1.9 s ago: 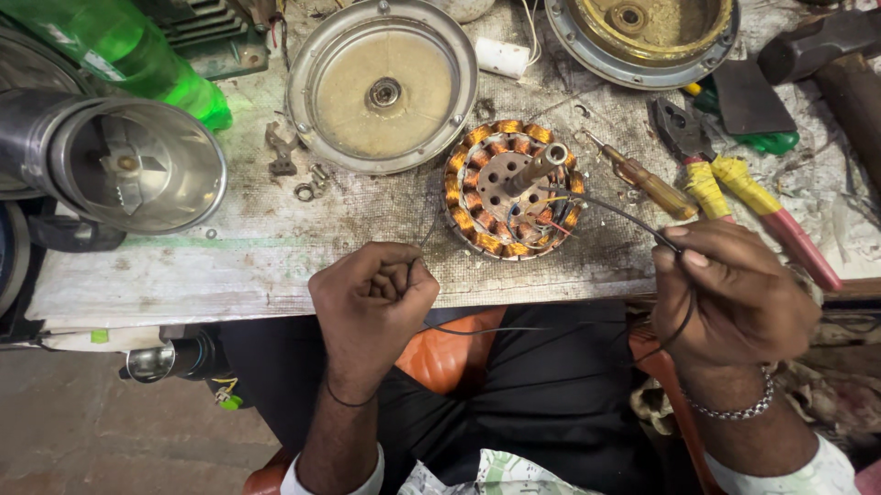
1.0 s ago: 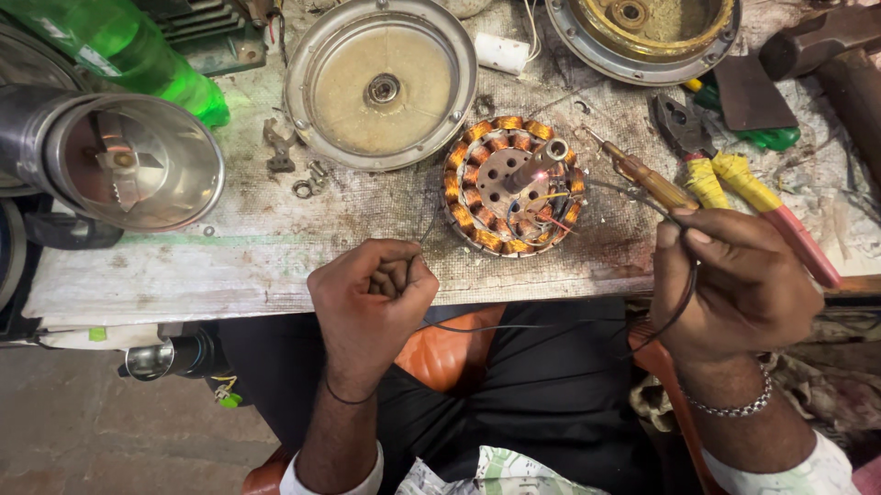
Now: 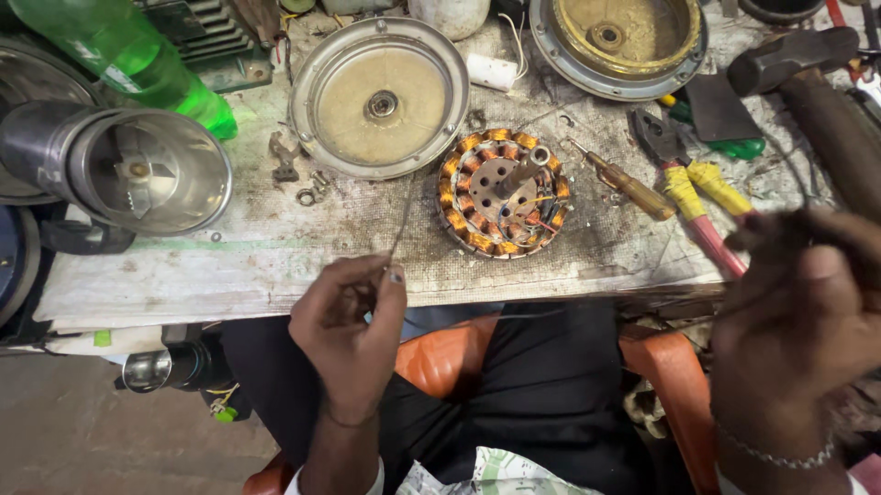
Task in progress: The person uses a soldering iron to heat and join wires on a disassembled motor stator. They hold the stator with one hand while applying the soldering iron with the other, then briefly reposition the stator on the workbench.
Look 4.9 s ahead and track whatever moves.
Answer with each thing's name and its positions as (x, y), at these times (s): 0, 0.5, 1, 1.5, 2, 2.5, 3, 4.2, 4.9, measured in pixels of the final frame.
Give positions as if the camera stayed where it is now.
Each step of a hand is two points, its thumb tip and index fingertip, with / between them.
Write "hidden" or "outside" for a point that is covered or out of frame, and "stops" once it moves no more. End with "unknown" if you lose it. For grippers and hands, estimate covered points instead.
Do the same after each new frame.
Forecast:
black test lead wire: (805, 213) (676, 248) (656, 264) (672, 280) (662, 271) (689, 284) (860, 304) (710, 266) (625, 270)
black test lead wire: (391, 261) (465, 276) (462, 259) (466, 264) (455, 254) (451, 266) (551, 310) (678, 262) (597, 257)
left hand: (393, 276)/(385, 259) (473, 286)/(469, 265) (462, 270)/(462, 247) (472, 271)/(472, 252) (459, 260)/(458, 242) (454, 287)/(447, 260) (558, 350)/(566, 316) (693, 296)/(701, 292) (612, 295)/(618, 288)
right hand: (779, 249)/(787, 231) (685, 257)/(694, 245) (662, 264)/(676, 256) (683, 276)/(697, 269) (668, 274)/(683, 272) (713, 280)/(717, 273) (879, 344)/(879, 327) (634, 282)/(628, 261) outside

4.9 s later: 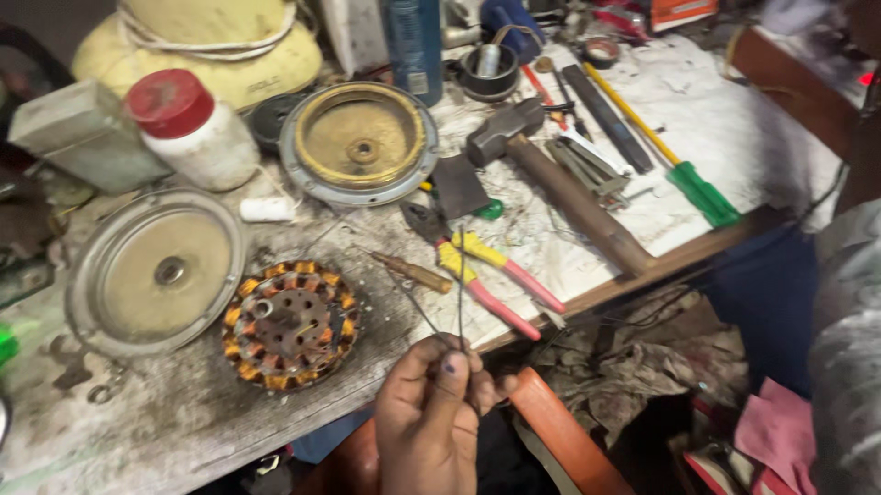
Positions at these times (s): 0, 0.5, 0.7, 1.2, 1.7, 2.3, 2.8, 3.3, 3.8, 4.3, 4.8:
motor stator with copper coils: (289, 326) (289, 326) (289, 326) (289, 326) (289, 326) (289, 326) (309, 316) (316, 313) stops
amber-handled screwdriver: (409, 271) (409, 271) (409, 271) (409, 271) (409, 271) (409, 271) (409, 271) (417, 259) (441, 248) (458, 251) (458, 251)
black test lead wire: (461, 330) (540, 306) (520, 322) (546, 325) hidden hidden hidden hidden hidden hidden hidden
black test lead wire: (434, 327) (508, 305) (492, 312) (524, 330) hidden hidden hidden hidden hidden hidden hidden
left hand: (457, 358)/(461, 348) (527, 340)/(530, 335) (527, 335)/(528, 331) (569, 347)/(577, 313) outside/(503, 462) (344, 371)/(231, 284) (368, 378)/(272, 260) (377, 372)/(291, 275) (373, 365)/(283, 273) (382, 364)/(280, 273) (384, 365)/(268, 271)
right hand: (732, 78)/(718, 59) (570, 426)/(568, 383) (553, 392)/(553, 408) (630, 370)/(645, 389) (604, 290)/(614, 288) (530, 228)/(543, 201) (475, 256)/(487, 226) (450, 262)/(453, 246) (472, 255)/(477, 239) (490, 218)/(490, 186) (522, 210)/(518, 186)

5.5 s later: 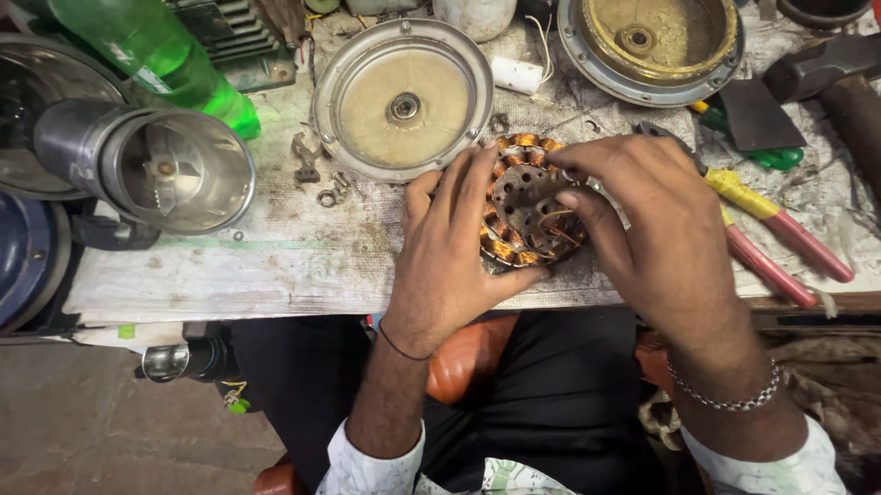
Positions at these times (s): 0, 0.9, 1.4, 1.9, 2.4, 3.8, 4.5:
motor stator with copper coils: (526, 201) (510, 224) (498, 218) (500, 221) stops
left hand: (542, 283)/(491, 145) (541, 307)/(484, 141) (535, 304)/(459, 143) (545, 308)/(461, 137) (553, 315)/(459, 135) (568, 302)/(445, 146) (562, 294)/(453, 150)
right hand: (565, 195)/(564, 150) (624, 202)/(630, 182) (628, 270)/(617, 243) (569, 339)/(585, 306) (596, 250)/(603, 233) (591, 247)/(584, 220) (590, 254)/(598, 226)

